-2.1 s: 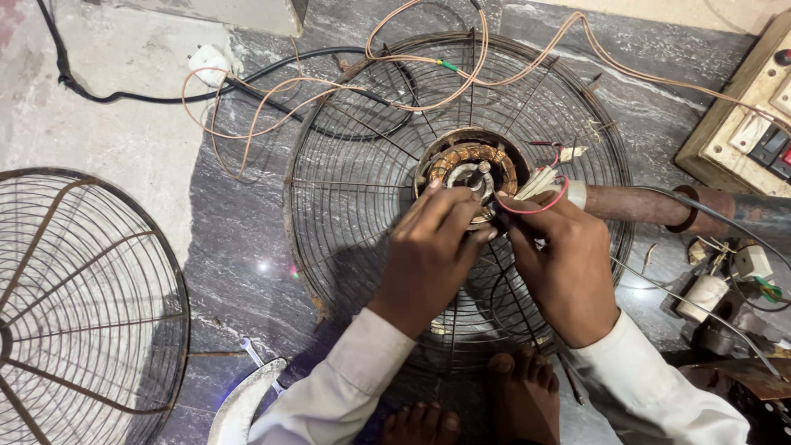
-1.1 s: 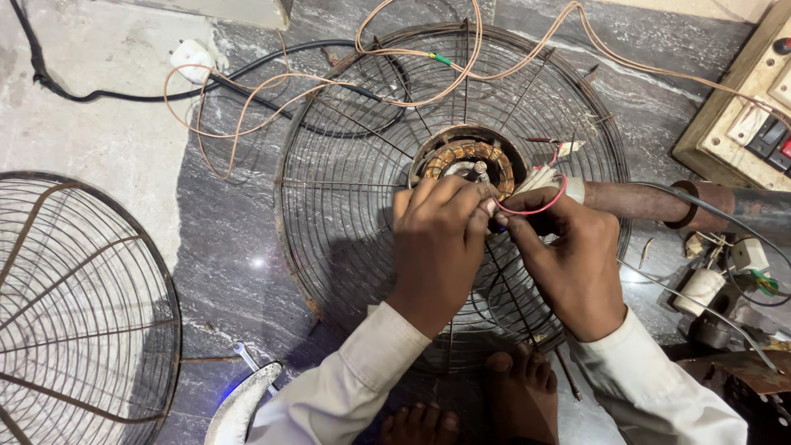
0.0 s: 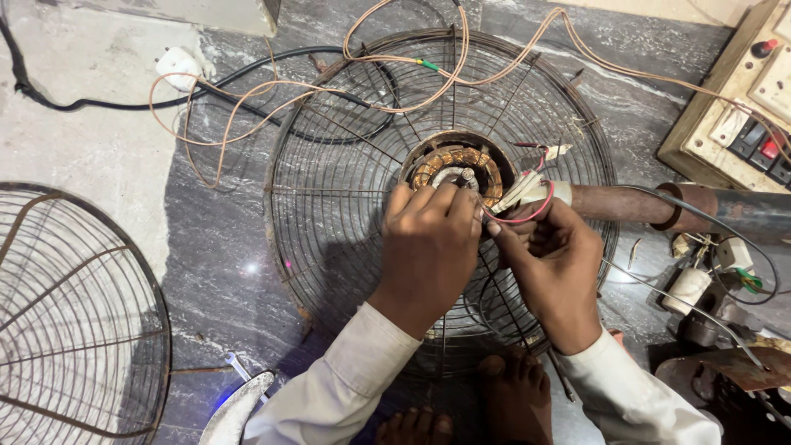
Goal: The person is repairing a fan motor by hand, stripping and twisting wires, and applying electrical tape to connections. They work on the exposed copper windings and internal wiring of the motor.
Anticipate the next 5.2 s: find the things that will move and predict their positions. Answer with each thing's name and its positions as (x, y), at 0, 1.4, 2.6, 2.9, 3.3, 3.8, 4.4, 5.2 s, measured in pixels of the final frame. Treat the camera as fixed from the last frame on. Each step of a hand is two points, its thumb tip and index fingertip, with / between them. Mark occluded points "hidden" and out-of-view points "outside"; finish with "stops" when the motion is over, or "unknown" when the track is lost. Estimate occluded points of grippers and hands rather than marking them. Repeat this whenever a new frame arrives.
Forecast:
small razor blade: hidden (491, 218) (476, 216) (479, 224) (475, 225) (481, 224) (518, 218) (522, 231)
left hand: (479, 213)/(472, 205) (466, 204)/(460, 211) (467, 211)/(462, 206) (465, 218)/(458, 210) (463, 216)/(455, 211) (467, 218)/(461, 213) (488, 242)/(468, 205) (486, 231)/(483, 210)
right hand: (495, 225)/(504, 214) (494, 218)/(505, 201) (488, 231)/(491, 221) (495, 223)/(496, 234) (488, 223)/(485, 234) (489, 224)/(482, 227) (530, 229)/(518, 236) (531, 248)/(521, 249)

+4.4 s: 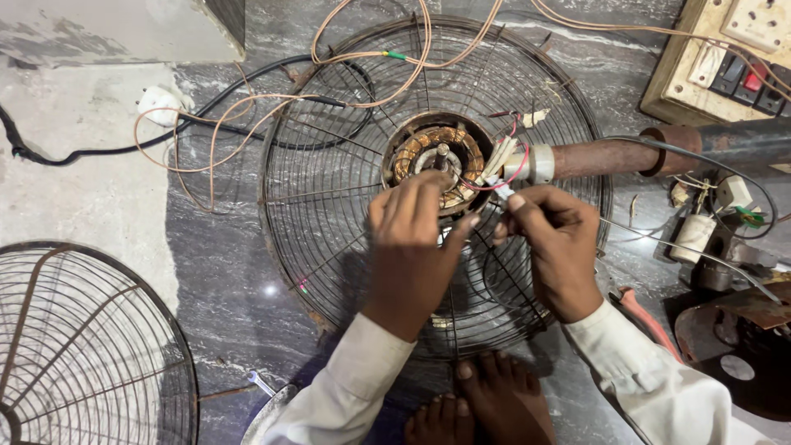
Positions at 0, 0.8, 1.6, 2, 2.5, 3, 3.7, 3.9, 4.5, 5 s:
small razor blade: (499, 187) (506, 199) (525, 305) (536, 322) (550, 345) (565, 370) (565, 370) (565, 370) hidden hidden
red motor lead wire: (512, 177) (519, 181) (513, 189) (517, 185) (519, 188) (523, 190) (523, 185) (517, 185) stops
left hand: (474, 216)/(449, 182) (471, 206)/(465, 185) (453, 191)/(453, 177) (455, 198)/(453, 184) (459, 187)/(452, 192) (467, 196)/(463, 189) (455, 196)/(468, 190) (434, 208)/(459, 187) (418, 212)/(423, 194) (421, 218)/(418, 211)
right hand: (516, 198)/(506, 207) (521, 217)/(512, 219) (542, 321)/(541, 324) (560, 379)/(567, 369) (548, 336)/(554, 322) (482, 215)/(488, 190) (538, 324)/(535, 317) (578, 370)/(591, 358) (578, 393)/(567, 359) (582, 390)/(572, 371)

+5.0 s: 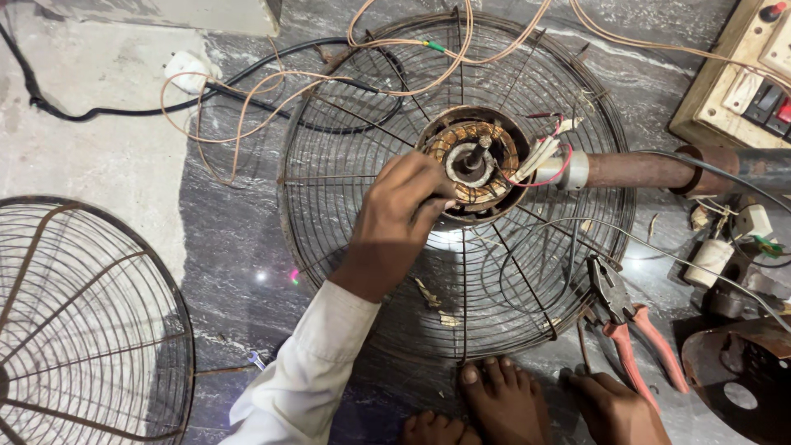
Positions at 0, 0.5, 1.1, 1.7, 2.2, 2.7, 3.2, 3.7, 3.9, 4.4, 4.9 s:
small razor blade: hidden hidden hidden hidden (482, 197) (460, 196) (446, 193) hidden hidden hidden hidden
left hand: (446, 202)/(445, 194) (444, 199)/(444, 187) (444, 201)/(441, 188) (451, 201)/(457, 181) (446, 195)/(434, 175) (446, 201)/(436, 189) stops
right hand: (577, 394)/(569, 375) (582, 417)/(580, 379) (566, 387)/(555, 363) (571, 340)/(577, 333) (495, 204)/(493, 189) (471, 200)/(471, 183) (463, 203)/(459, 176) (466, 202)/(462, 181) (466, 203)/(462, 181) (461, 205)/(454, 183) (462, 207)/(454, 184)

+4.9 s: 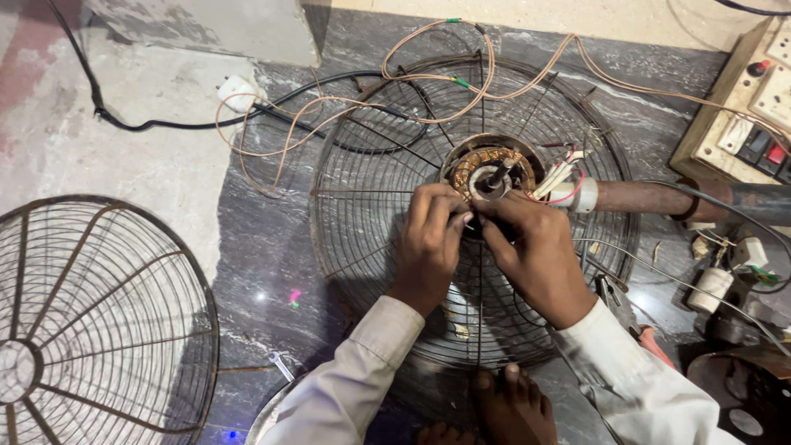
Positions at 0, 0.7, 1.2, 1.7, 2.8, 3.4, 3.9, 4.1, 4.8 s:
small razor blade: hidden hidden (504, 210) (480, 199) (479, 195) (483, 199) stops
left hand: (464, 217)/(460, 209) (462, 215)/(459, 207) (467, 213)/(474, 193) (473, 209)/(473, 185) (471, 206)/(473, 176) stops
right hand: (488, 223)/(481, 202) (486, 225)/(476, 199) (516, 223)/(512, 198) (490, 216)/(485, 194) stops

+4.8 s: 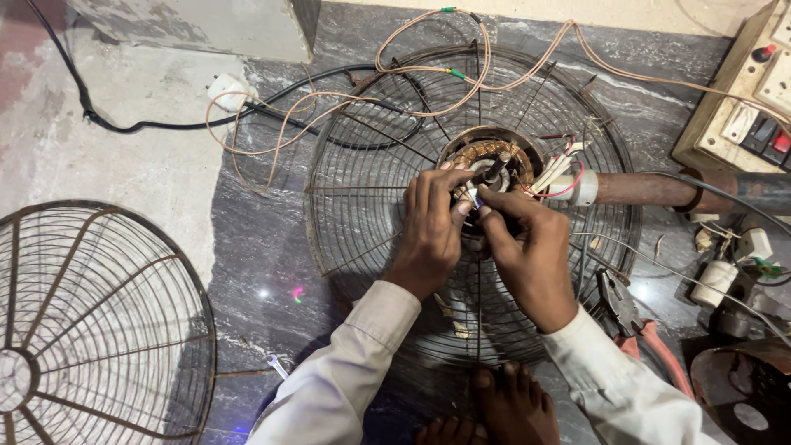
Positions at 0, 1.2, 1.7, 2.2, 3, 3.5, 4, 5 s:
small razor blade: (475, 198) (473, 192) (475, 192) (478, 194) (473, 201) (475, 194) (489, 266) (484, 273)
left hand: (464, 201)/(467, 172) (464, 200)/(467, 167) (465, 199)/(448, 150) (463, 199)/(451, 150) (457, 200)/(448, 154) (443, 195)/(447, 155) (450, 210)/(444, 201) (458, 214)/(454, 207)
right hand: (490, 210)/(483, 188) (481, 211)/(475, 186) (483, 209)/(485, 182) (485, 207)/(481, 204) (479, 209)/(472, 204) (480, 205)/(478, 200) (499, 280)/(496, 270) (496, 288)/(491, 280)

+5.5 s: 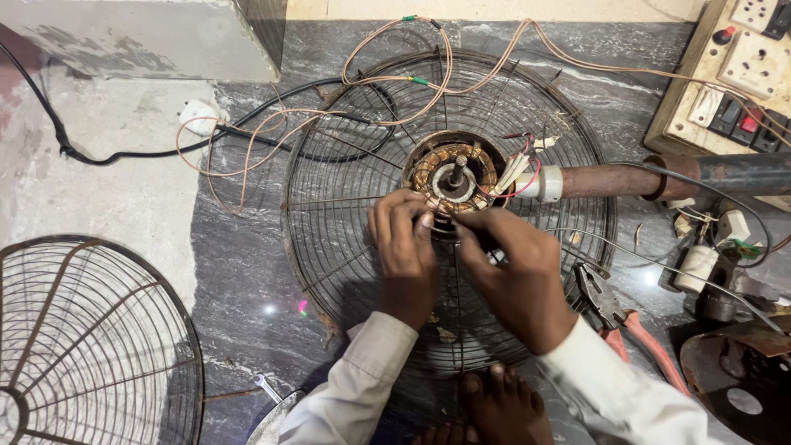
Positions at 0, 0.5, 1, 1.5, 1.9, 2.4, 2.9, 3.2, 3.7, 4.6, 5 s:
left hand: (426, 216)/(422, 209) (424, 218)/(425, 213) (422, 217)/(423, 213) (424, 217)/(424, 214) (425, 220)/(421, 210) (414, 222)/(414, 212) (413, 220)/(413, 216) (414, 223)/(418, 220) (380, 231)/(388, 230) (360, 234)/(356, 215) (491, 217)/(476, 191)
right hand: (463, 234)/(464, 218) (443, 214)/(454, 204) (448, 201)/(451, 191) (458, 373)/(449, 357) (442, 429)/(432, 429) (433, 206)/(437, 197) (444, 196)/(445, 184) (443, 194)/(449, 190) (443, 183)/(460, 183) (416, 408)/(393, 394) (411, 414)/(411, 404)

